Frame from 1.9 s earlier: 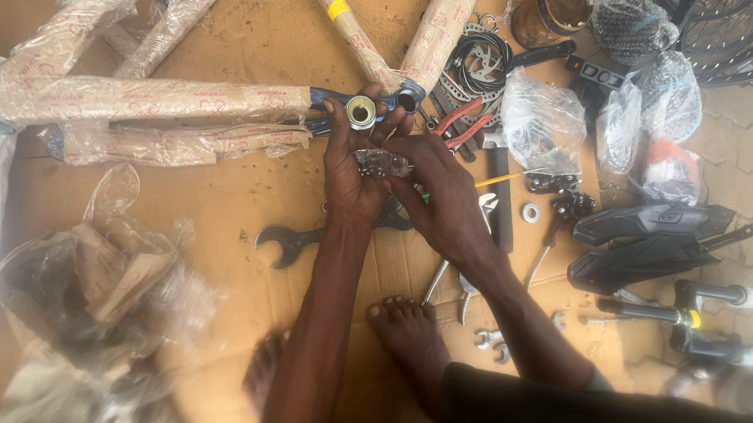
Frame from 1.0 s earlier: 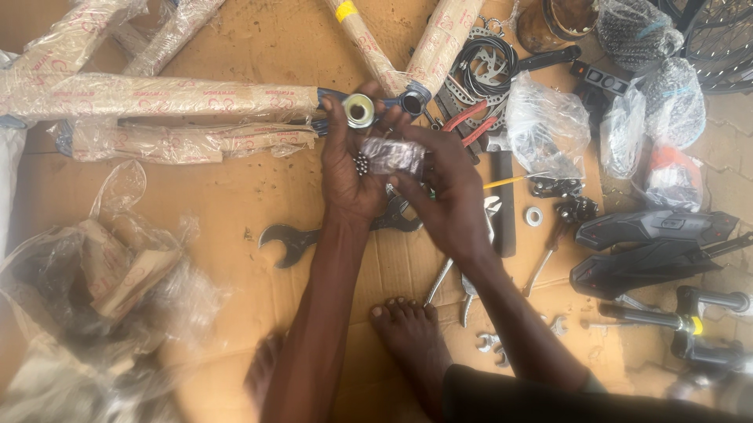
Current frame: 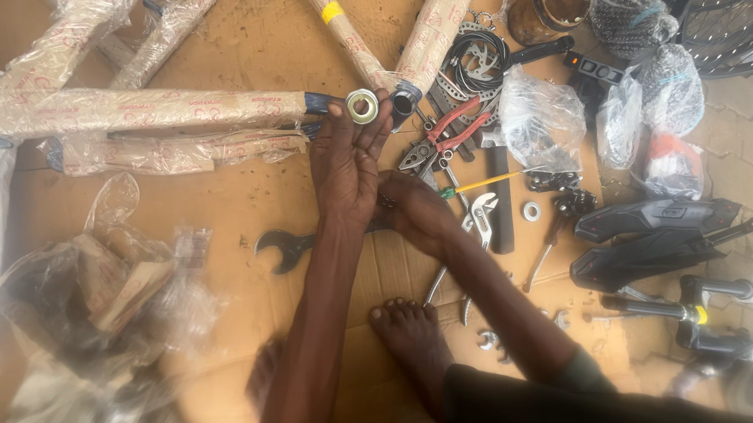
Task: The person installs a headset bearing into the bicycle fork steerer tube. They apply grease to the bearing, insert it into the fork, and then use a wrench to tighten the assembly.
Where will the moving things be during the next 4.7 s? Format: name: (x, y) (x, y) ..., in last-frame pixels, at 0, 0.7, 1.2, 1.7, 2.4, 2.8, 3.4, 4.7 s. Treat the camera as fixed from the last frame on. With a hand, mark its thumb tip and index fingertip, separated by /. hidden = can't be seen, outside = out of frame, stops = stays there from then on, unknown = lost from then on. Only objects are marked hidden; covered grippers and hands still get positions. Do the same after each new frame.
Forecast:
round metal bearing cup: (361, 107) (388, 122) (380, 124) (374, 128) (374, 144) (378, 145) (378, 140) (395, 139)
bunch of steel ball bearings: hidden hidden hidden hidden (419, 147) (417, 146) (378, 140) (398, 140)
left hand: (340, 106)/(362, 99) (372, 121)/(381, 119) (365, 129)/(373, 128) (356, 129)/(360, 130) (359, 126)/(370, 131) (361, 135)/(374, 134) (357, 129)/(379, 129) (378, 137)/(386, 139)
right hand: (381, 181)/(366, 183) (414, 125)/(401, 116) (407, 161)/(388, 129) (415, 151)/(402, 139) (426, 152)/(411, 134) (421, 149)/(410, 136) (411, 142)/(399, 129) (409, 145)/(404, 133)

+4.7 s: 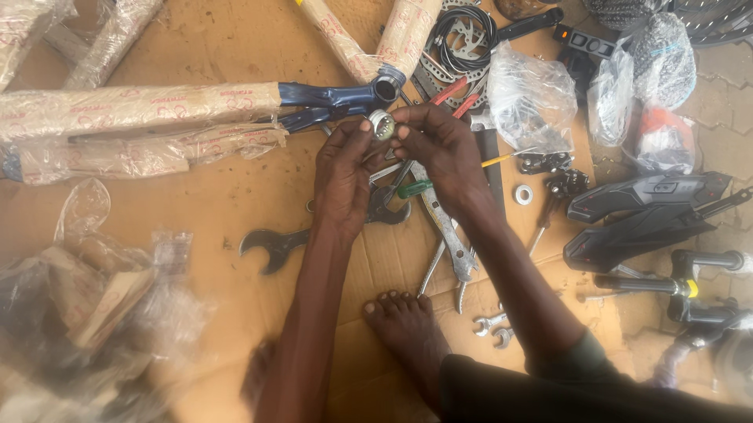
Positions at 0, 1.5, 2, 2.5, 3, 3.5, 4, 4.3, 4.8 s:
round metal bearing cup: (381, 125) (361, 129) (356, 127) (365, 123) (357, 120) (358, 123) (359, 119) (367, 111) (338, 117)
bunch of steel ball bearings: (385, 126) (361, 130) (356, 128) hidden hidden hidden hidden hidden hidden
left hand: (364, 123)/(372, 125) (342, 128)/(356, 128) (342, 112)/(352, 120) (350, 119)/(364, 111) (348, 129)/(354, 98) (332, 119)/(357, 117) (345, 121)/(353, 104) (356, 121)/(363, 101) (325, 113)/(334, 99)
right hand: (397, 131)/(390, 118) (386, 181)/(364, 136) (412, 166)/(378, 125) (393, 171)/(365, 129) (374, 181)/(368, 124) (398, 183)/(363, 132) (383, 180)/(372, 130) (384, 175)/(380, 120) (396, 183)/(380, 166)

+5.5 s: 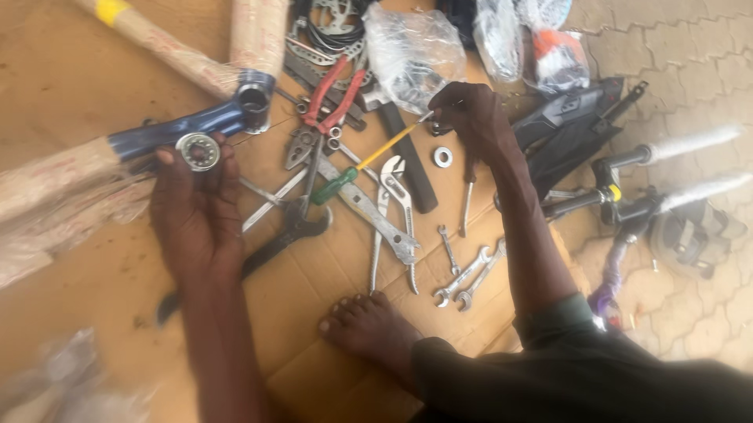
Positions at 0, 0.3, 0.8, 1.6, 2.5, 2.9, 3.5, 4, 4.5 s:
round metal bearing cup: (198, 152) (206, 152) (215, 156) (211, 156) (230, 153) (242, 150) (239, 155) (241, 154) (295, 132)
bunch of steel ball bearings: (198, 152) (206, 152) (215, 156) (211, 156) (230, 153) (242, 150) (239, 155) (241, 154) (295, 132)
green and yellow screwdriver: (366, 162) (366, 162) (364, 165) (355, 204) stops
black-handled hammer: (402, 149) (402, 149) (402, 149) (371, 105) (432, 135) stops
left hand: (165, 154)/(185, 140) (174, 152)/(193, 140) (187, 157)/(204, 148) (186, 158)/(196, 146) (203, 153)/(217, 145) (217, 149)/(232, 141) (213, 152)/(227, 145) (214, 152)/(231, 144) (264, 128)/(293, 121)
right hand: (442, 112)/(437, 106) (453, 120)/(448, 113) (411, 145)/(404, 128) (374, 123)/(369, 121) (335, 137)/(320, 128) (354, 123)/(342, 114) (368, 100)/(364, 89) (372, 98)/(371, 82) (303, 154)/(284, 111)

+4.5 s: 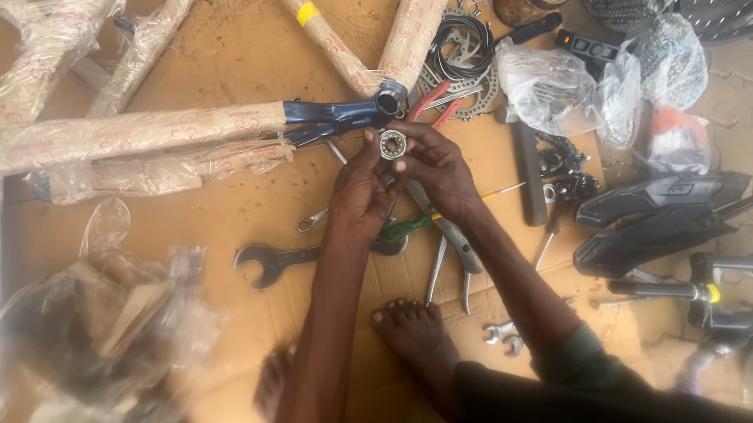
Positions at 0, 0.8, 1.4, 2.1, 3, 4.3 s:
round metal bearing cup: (393, 145) (391, 95) stops
left hand: (369, 134)/(393, 135) (293, 37)/(252, 36) (304, 40)/(264, 45) (302, 38)/(260, 34) (301, 38)/(266, 50) (302, 37)/(268, 36)
right hand: (394, 165)/(390, 124) (402, 109)/(399, 81) (407, 113)/(396, 88) (405, 115)/(395, 80) (406, 119)/(388, 82) (414, 111)/(405, 88)

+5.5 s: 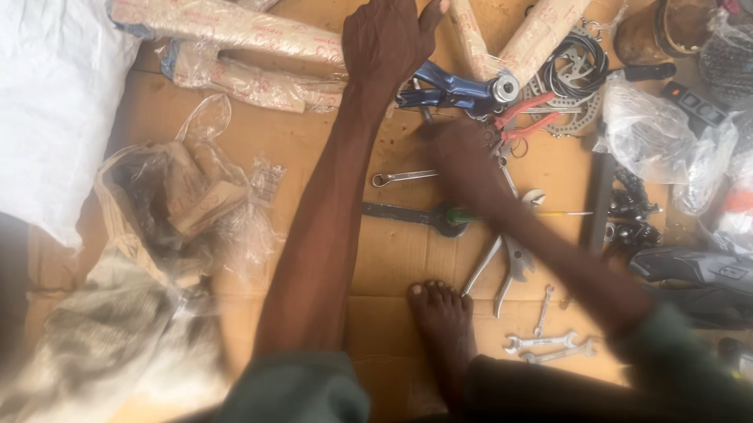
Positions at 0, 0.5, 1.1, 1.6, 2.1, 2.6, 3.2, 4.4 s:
large black flat spanner: (386, 211) (386, 211) (386, 211) (386, 211) (386, 211) (386, 211) hidden (510, 208)
crumpled brown wrapping paper: (202, 190) (202, 190) (295, 185) (352, 181) (443, 138) (426, 121) (378, 108) (134, 187)
crumpled clear plastic wrap: (245, 235) (245, 235) (214, 306) (275, 270) stops
left hand: outside/(409, 6) (474, 16)/(429, 25) (458, 29)/(411, 38) outside/(338, 29) (391, 96)/(392, 101) (376, 88)/(394, 86) (348, 65)/(328, 59) (474, 119)/(464, 86)
right hand: (425, 166)/(417, 146) (369, 320)/(347, 307) (291, 302)/(272, 288) (378, 184)/(376, 162) (385, 173)/(405, 131) (464, 123)/(431, 111) (373, 156)/(372, 178) (484, 223)/(481, 225)

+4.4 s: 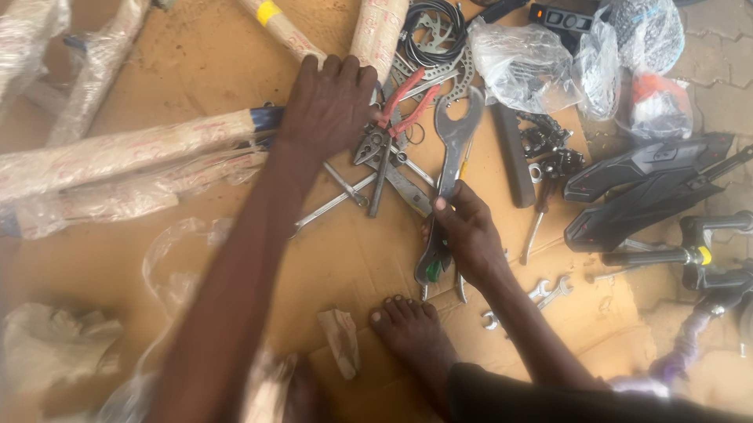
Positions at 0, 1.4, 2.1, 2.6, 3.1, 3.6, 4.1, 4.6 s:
large black flat spanner: (446, 182) (426, 199) (419, 202) (416, 201) (415, 201) (415, 190) stops
left hand: (380, 109)/(356, 82) (368, 108)/(336, 77) (371, 98)/(336, 100) (375, 88)/(335, 92) (369, 80)/(338, 90) (369, 72)/(346, 98) (367, 80)/(341, 98) (370, 93)/(344, 76)
right hand: (433, 203)/(432, 204) (418, 211)/(417, 218) (413, 213)/(412, 218) (410, 212)/(410, 217) (410, 208)/(409, 214) (412, 198)/(410, 207) (413, 195)/(410, 207) (416, 200)/(414, 213)

